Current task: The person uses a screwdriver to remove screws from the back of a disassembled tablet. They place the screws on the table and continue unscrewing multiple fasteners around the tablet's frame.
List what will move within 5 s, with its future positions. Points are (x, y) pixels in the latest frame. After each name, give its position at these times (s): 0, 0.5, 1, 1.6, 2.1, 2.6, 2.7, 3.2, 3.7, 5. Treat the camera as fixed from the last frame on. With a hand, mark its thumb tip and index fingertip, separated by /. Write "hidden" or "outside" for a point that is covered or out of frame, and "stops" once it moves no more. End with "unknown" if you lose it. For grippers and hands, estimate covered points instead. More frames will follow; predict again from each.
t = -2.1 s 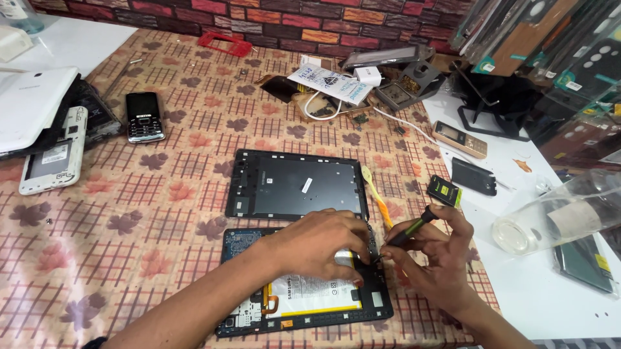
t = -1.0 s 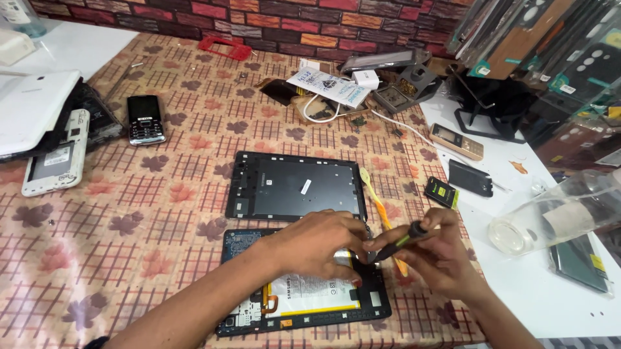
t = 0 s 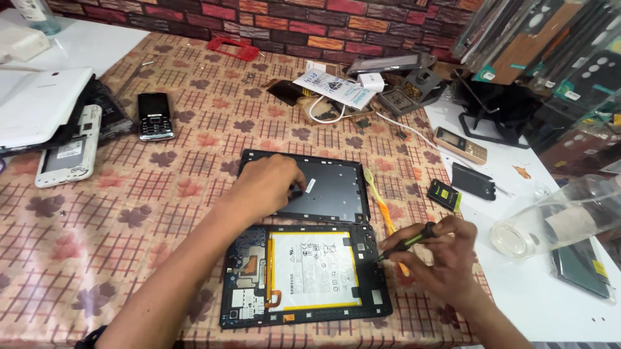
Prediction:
black and green precision screwdriver: (406, 243) (402, 236) (430, 224) (420, 234) (419, 248) (413, 246) (412, 246) (422, 257) (402, 279) (394, 291)
left hand: (283, 194)/(300, 188) (305, 198)/(303, 196) (356, 247)/(357, 240) (364, 262)/(378, 240) (356, 260)/(382, 224) (356, 264)/(385, 225) (356, 264)/(387, 225) (361, 278)/(392, 235) (360, 293)/(368, 283) (359, 291)/(365, 283)
right hand: (396, 257)/(423, 230) (394, 250)/(428, 211) (417, 235)/(468, 198) (408, 246)/(458, 209) (402, 260)/(459, 228) (398, 258)/(450, 222) (393, 260)/(434, 219) (411, 268)/(465, 226) (389, 298)/(431, 256) (397, 307)/(421, 276)

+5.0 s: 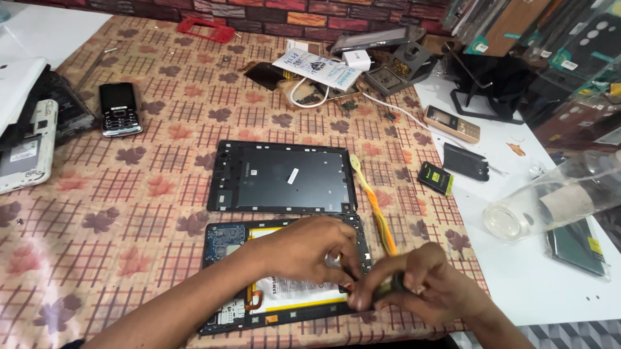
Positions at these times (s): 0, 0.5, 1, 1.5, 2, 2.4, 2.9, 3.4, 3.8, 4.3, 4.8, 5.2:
black and green precision screwdriver: (382, 290) (392, 278) (391, 278) (394, 285) (393, 278) (393, 271) (398, 221) (410, 214) (398, 224) (396, 229) (400, 233) (398, 234)
left hand: (348, 288)/(355, 279) (347, 287)/(354, 278) (343, 285)/(349, 270) (345, 283)/(354, 268) (334, 256)/(351, 267) (274, 182)/(290, 179) (282, 194)/(286, 192) (334, 243)/(332, 237) (337, 250)/(339, 246) (337, 253)/(340, 249) (341, 254)/(344, 249) (343, 255)/(344, 250)
right hand: (386, 306)/(411, 273) (379, 295)/(415, 252) (397, 289)/(383, 265) (386, 296)/(368, 273) (393, 294)/(431, 252) (379, 287)/(384, 257) (396, 224)/(426, 184) (407, 224)/(458, 185) (392, 239)/(437, 202) (386, 245)/(404, 231) (388, 247)/(400, 228) (387, 250)/(400, 228)

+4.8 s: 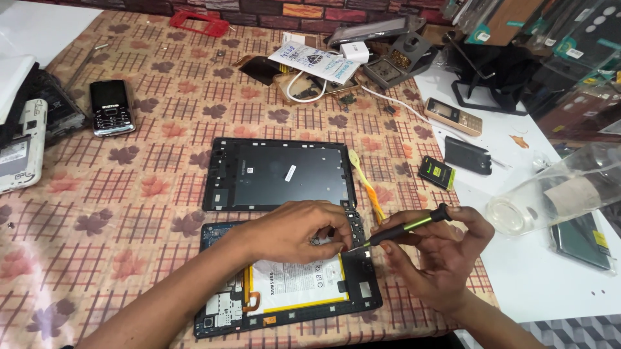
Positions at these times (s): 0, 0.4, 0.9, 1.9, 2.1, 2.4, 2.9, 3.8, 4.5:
black and green precision screwdriver: (398, 231) (396, 232) (415, 244) (411, 303) (408, 286) (404, 275) (410, 273) (345, 158) (354, 153)
left hand: (338, 252)/(341, 247) (340, 254)/(341, 248) (337, 246)/(357, 247) (354, 311)/(371, 298) (354, 314)/(367, 296) (354, 303)/(366, 287) (295, 196)/(313, 182) (283, 188)/(295, 181) (293, 191)/(300, 185)
right hand: (386, 245)/(398, 226) (385, 248)/(398, 225) (406, 254)/(455, 213) (420, 312)/(427, 298) (409, 325)/(433, 271) (408, 278)/(438, 248) (408, 305)/(445, 254) (339, 166)/(367, 125) (350, 158)/(383, 115)

